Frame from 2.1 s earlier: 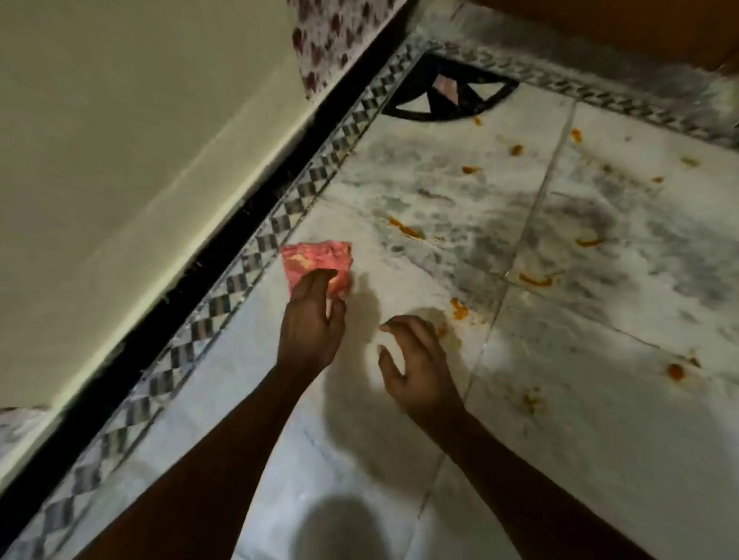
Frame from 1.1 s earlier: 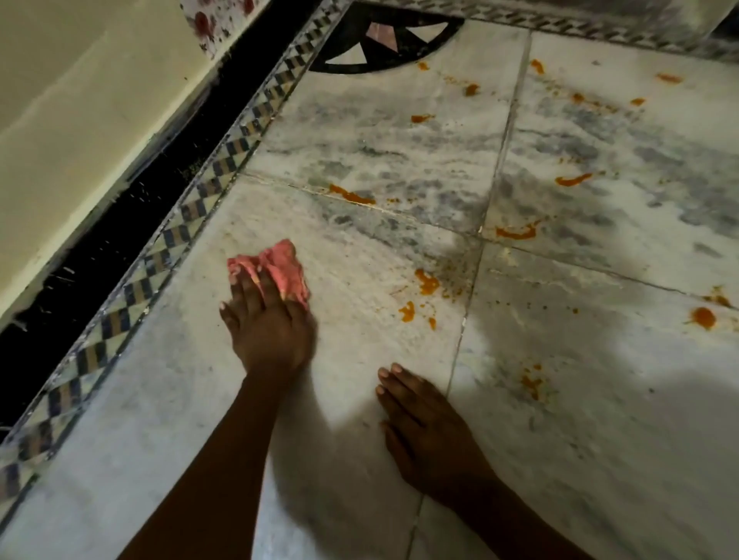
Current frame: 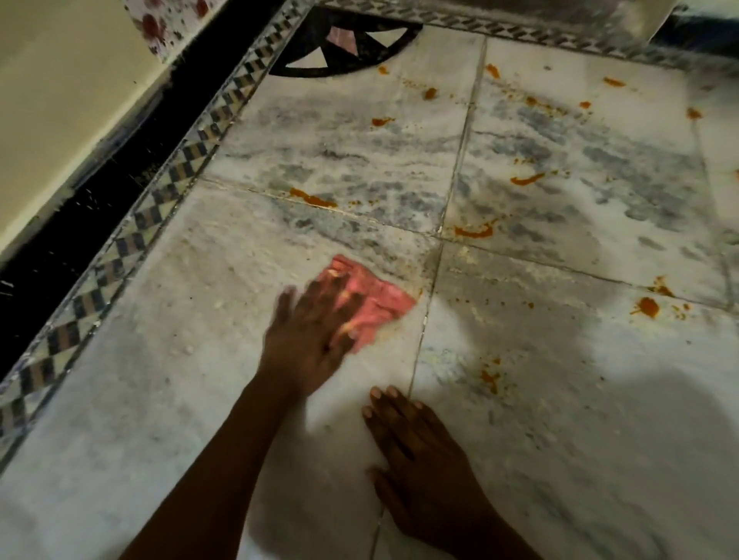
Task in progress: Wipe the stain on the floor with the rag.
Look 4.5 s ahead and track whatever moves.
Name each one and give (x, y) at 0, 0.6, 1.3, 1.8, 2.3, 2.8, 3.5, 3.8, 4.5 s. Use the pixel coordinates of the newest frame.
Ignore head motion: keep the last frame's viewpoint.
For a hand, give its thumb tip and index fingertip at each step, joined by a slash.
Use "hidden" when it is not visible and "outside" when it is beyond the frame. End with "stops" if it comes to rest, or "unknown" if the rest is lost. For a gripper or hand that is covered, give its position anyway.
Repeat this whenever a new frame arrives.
pink rag: (365, 300) (347, 269) (407, 350) (382, 320) (441, 317) (427, 314) (587, 379) (590, 462) (675, 377)
left hand: (352, 330)/(358, 291) (355, 295)/(344, 258) (378, 377)/(400, 336) (297, 341)/(288, 293) (297, 344)/(286, 305) (315, 358)/(299, 314) (361, 386)/(349, 337) (362, 391)/(350, 342) (511, 378)/(486, 326)
right hand: (372, 461)/(369, 405) (390, 465)/(390, 409) (414, 477)/(413, 421) (373, 365)/(386, 318) (401, 330)/(421, 291) (383, 333)/(404, 289) (532, 377)/(556, 340) (538, 480)/(545, 424) (608, 360)/(634, 325)

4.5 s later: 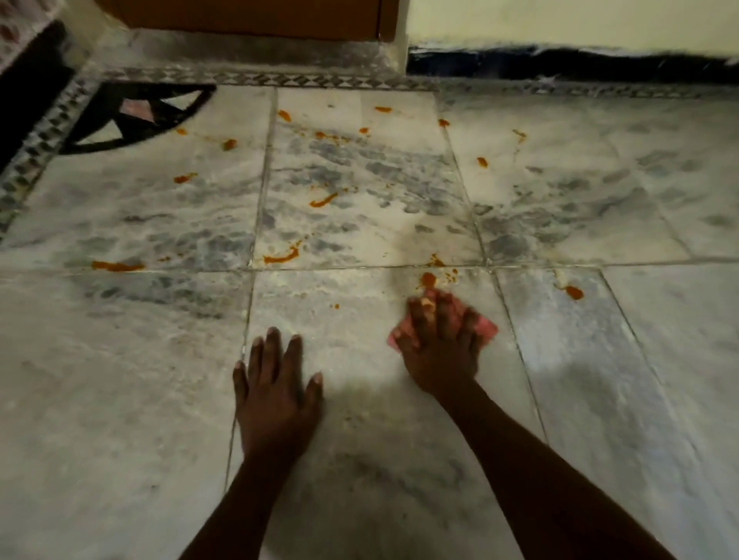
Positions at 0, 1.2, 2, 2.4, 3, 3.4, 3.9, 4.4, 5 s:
pink rag: (442, 329) (523, 308) (510, 263) (484, 254) (468, 281) (451, 286) (456, 272) (395, 254) (318, 285)
left hand: (317, 374)/(294, 337) (376, 304)/(363, 274) (380, 301)/(368, 268) (379, 302)/(368, 270) (379, 303)/(365, 270) (375, 299)/(360, 268) (346, 303)/(330, 274) (246, 310)/(207, 291) (239, 310)/(207, 293)
right hand: (396, 332)/(415, 297) (493, 322)/(502, 293) (479, 272)/(489, 252) (452, 260)/(464, 240) (438, 292)/(450, 264) (423, 308)/(429, 275) (422, 279)/(437, 251) (358, 258)/(383, 235) (292, 313)/(291, 276)

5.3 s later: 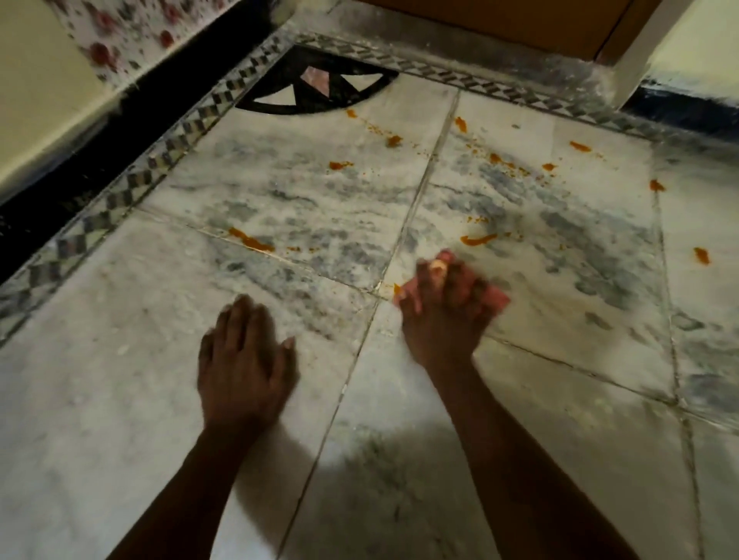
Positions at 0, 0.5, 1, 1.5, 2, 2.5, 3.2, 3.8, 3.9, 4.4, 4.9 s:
pink rag: (451, 293) (377, 316) (354, 312) (352, 272) (292, 220) (237, 214) (258, 233) (264, 190) (227, 180) (211, 189) (270, 207)
left hand: (285, 339)/(256, 305) (264, 334)/(231, 306) (259, 333)/(233, 305) (208, 316)/(185, 285) (184, 301)/(153, 274) (186, 304)/(154, 276) (187, 304)/(152, 274) (191, 307)/(155, 276) (190, 308)/(154, 276) (190, 308)/(155, 277) (190, 302)/(160, 276)
right hand: (404, 299)/(426, 269) (341, 340)/(348, 295) (322, 345)/(324, 301) (318, 290)/(334, 255) (247, 230)/(269, 203) (199, 230)/(211, 200) (230, 264)/(234, 226) (221, 200)/(240, 173) (178, 196)/(200, 167) (222, 151)/(206, 168) (216, 217)/(223, 197)

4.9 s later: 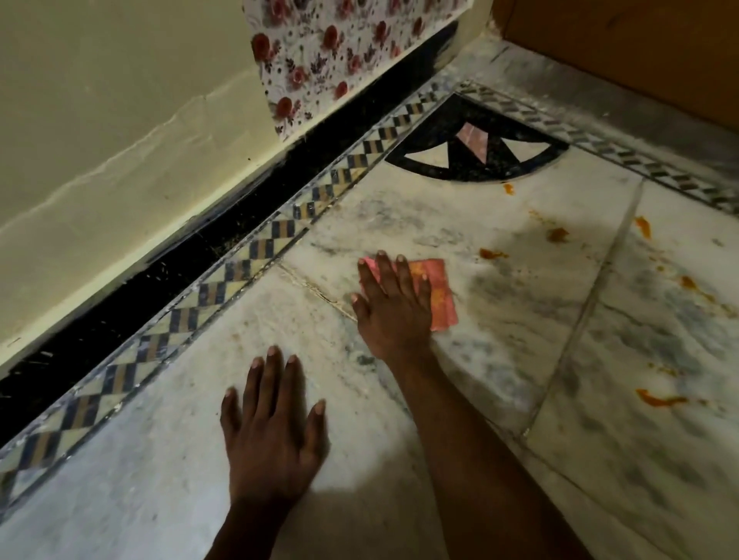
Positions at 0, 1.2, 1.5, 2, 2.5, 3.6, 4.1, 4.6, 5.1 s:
pink rag: (410, 294) (475, 245) (440, 283) (451, 265) (512, 299) (688, 467) (724, 443) outside outside
left hand: (318, 404)/(291, 359) (346, 299)/(327, 271) (345, 298)/(326, 271) (344, 298)/(325, 270) (362, 313)/(351, 282) (570, 445)/(539, 375) (563, 414)/(547, 366) (561, 411)/(550, 363) (575, 417)/(556, 370)
right hand: (354, 297)/(361, 269) (449, 244)/(448, 217) (414, 301)/(400, 273) (429, 263)/(427, 236) (482, 286)/(484, 260) (644, 472)/(620, 426) (684, 434)/(668, 394) (708, 418)/(688, 379) (720, 401)/(695, 362)

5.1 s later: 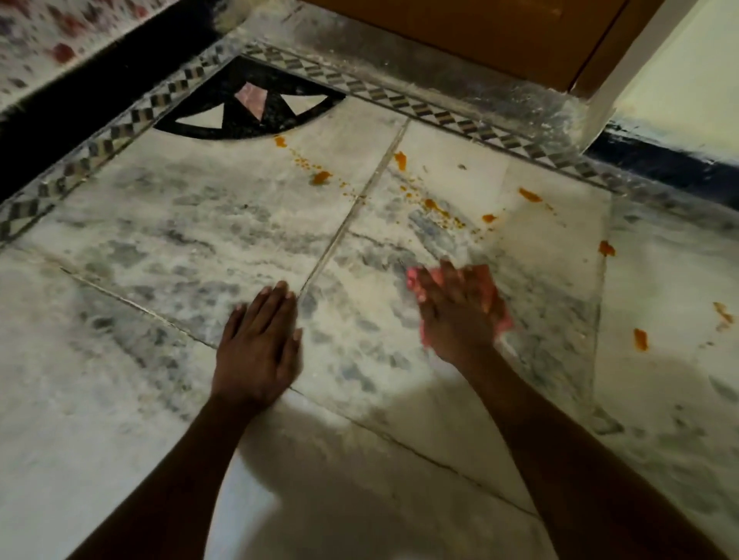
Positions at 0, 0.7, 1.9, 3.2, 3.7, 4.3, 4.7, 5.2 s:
pink rag: (457, 304) (491, 386) (637, 412) (644, 348) (660, 319) (658, 359) (586, 328) (572, 333)
left hand: (296, 332)/(289, 295) (396, 382)/(380, 331) (496, 345)/(486, 304) stops
right hand: (425, 295)/(419, 268) (466, 405)/(457, 369) (594, 406)/(602, 368) (607, 340)/(606, 311) (622, 310)/(624, 282) (617, 362)/(617, 328) (548, 331)/(549, 297) (535, 348)/(533, 313)

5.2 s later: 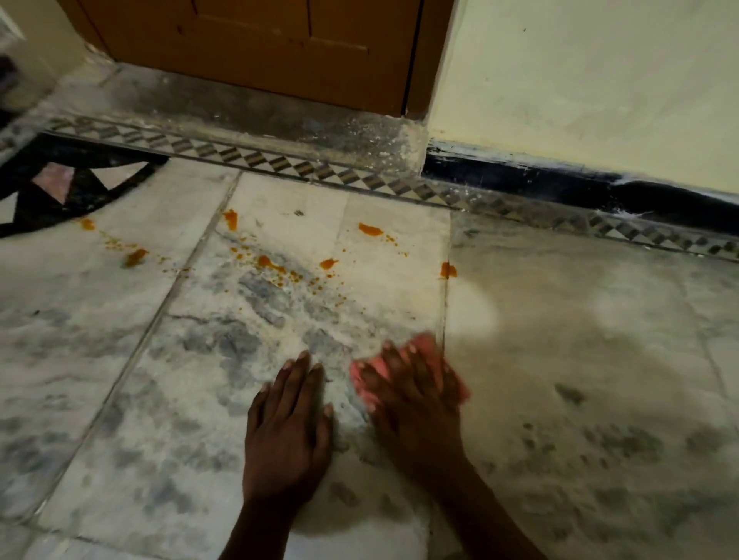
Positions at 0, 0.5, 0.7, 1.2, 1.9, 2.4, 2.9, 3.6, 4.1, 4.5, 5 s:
pink rag: (409, 376) (398, 368) (399, 314) (345, 314) (284, 357) (311, 350) (375, 353) (433, 269) (417, 287) (432, 258) (417, 251)
left hand: (325, 412)/(317, 367) (322, 414)/(315, 367) (232, 397)/(219, 355) (159, 386)/(147, 352) (163, 388)/(149, 350) (161, 381)/(149, 347) (208, 382)/(194, 356) (321, 343)/(288, 324) stops
right hand: (375, 402)/(367, 365) (366, 391)/(355, 356) (357, 306)/(365, 277) (302, 312)/(316, 281) (258, 384)/(247, 350) (281, 376)/(272, 345) (352, 371)/(337, 341) (401, 282)/(393, 253) (396, 315)/(376, 287) (401, 269)/(392, 241) (386, 257)/(381, 231)

